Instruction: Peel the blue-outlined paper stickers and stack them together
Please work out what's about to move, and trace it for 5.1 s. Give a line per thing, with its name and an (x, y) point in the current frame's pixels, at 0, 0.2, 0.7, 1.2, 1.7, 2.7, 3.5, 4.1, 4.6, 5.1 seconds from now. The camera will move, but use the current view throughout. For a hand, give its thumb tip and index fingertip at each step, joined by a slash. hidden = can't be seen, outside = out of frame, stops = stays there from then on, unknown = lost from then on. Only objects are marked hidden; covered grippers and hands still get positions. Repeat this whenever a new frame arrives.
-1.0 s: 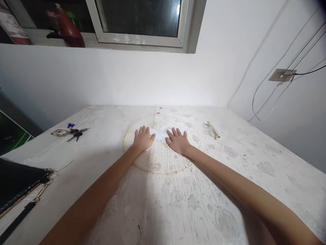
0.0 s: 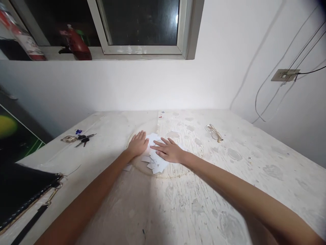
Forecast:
pile of white paper stickers: (155, 154) (158, 160) (157, 159) (163, 150) (157, 155) (159, 153) (159, 153) (161, 156) (161, 150) (162, 148)
left hand: (147, 139)/(147, 133) (166, 135)/(165, 129) (158, 136)/(158, 131) (179, 133)/(177, 128) (107, 146)/(100, 131) (135, 157)/(132, 152) (137, 158)/(135, 150) (164, 149)/(162, 139) (166, 157)/(164, 143) (163, 133)/(158, 125)
right hand: (156, 152)/(151, 147) (178, 147)/(177, 139) (161, 141)/(158, 135) (180, 138)/(180, 132) (174, 144)/(170, 141) (175, 144)/(171, 140) (176, 144)/(171, 140) (168, 150)/(167, 141) (167, 141)/(166, 135) (166, 151)/(164, 138)

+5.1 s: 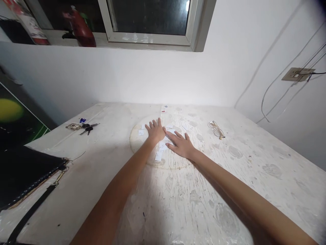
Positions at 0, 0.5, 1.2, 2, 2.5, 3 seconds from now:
pile of white paper stickers: (163, 142) (164, 142) (165, 142) (168, 137) stops
left hand: (165, 127)/(160, 118) (165, 129)/(164, 123) (167, 130)/(168, 125) (161, 120)/(159, 111) (135, 121)/(141, 118) (129, 128)/(135, 120)
right hand: (167, 144)/(166, 131) (169, 134)/(172, 125) (169, 130)/(171, 124) (195, 122)/(196, 117) (207, 126)/(199, 120) (211, 128)/(203, 118)

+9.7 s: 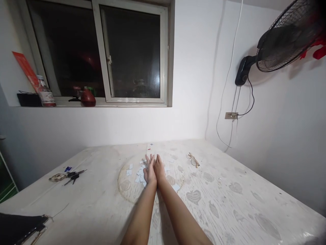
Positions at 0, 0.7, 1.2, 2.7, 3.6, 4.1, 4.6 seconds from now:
right hand: (149, 169)/(147, 160) (152, 167)/(147, 157) (156, 167)/(155, 160) (154, 169)/(153, 168) stops

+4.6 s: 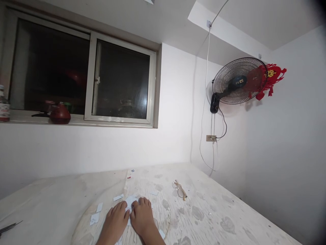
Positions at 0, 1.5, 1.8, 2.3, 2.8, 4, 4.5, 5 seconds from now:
blue-outlined paper sticker: hidden hidden hidden (137, 207) (138, 205) (142, 196) (143, 199) (141, 201)
blue-outlined paper sticker: hidden hidden hidden (123, 203) hidden (135, 205) (133, 204) (132, 203)
left hand: (126, 209)/(128, 209) (130, 213)/(130, 208) (128, 213)/(130, 202) (124, 200)/(123, 197) unknown
right hand: (133, 211)/(133, 208) (133, 212)/(135, 204) (136, 208)/(137, 205) (140, 202)/(140, 199) (143, 196)/(142, 195) (144, 194)/(140, 197) (147, 193)/(145, 193) (144, 196)/(144, 194)

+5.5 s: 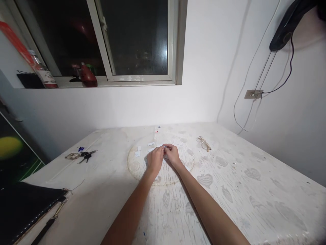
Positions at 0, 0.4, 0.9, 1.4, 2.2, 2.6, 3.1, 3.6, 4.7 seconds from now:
blue-outlined paper sticker: (165, 146) (164, 147) (167, 158) (166, 170) (167, 168) (167, 169) (155, 138) hidden (166, 170)
blue-outlined paper sticker: (161, 151) (162, 156) (165, 163) (165, 175) (165, 170) (163, 169) (152, 138) hidden (162, 171)
left hand: (162, 149)/(165, 148) (165, 150)/(167, 147) (166, 161)/(165, 151) (166, 170)/(166, 170) (165, 170)/(165, 169) (166, 171)/(166, 173) (151, 136)/(151, 137) unknown
right hand: (164, 144)/(162, 144) (166, 142)/(165, 143) (168, 157)/(166, 152) (167, 168)/(166, 166) (169, 167)/(166, 166) (167, 168)/(167, 162) (173, 158)/(173, 154) (185, 170)/(183, 165) (185, 177)/(180, 177)

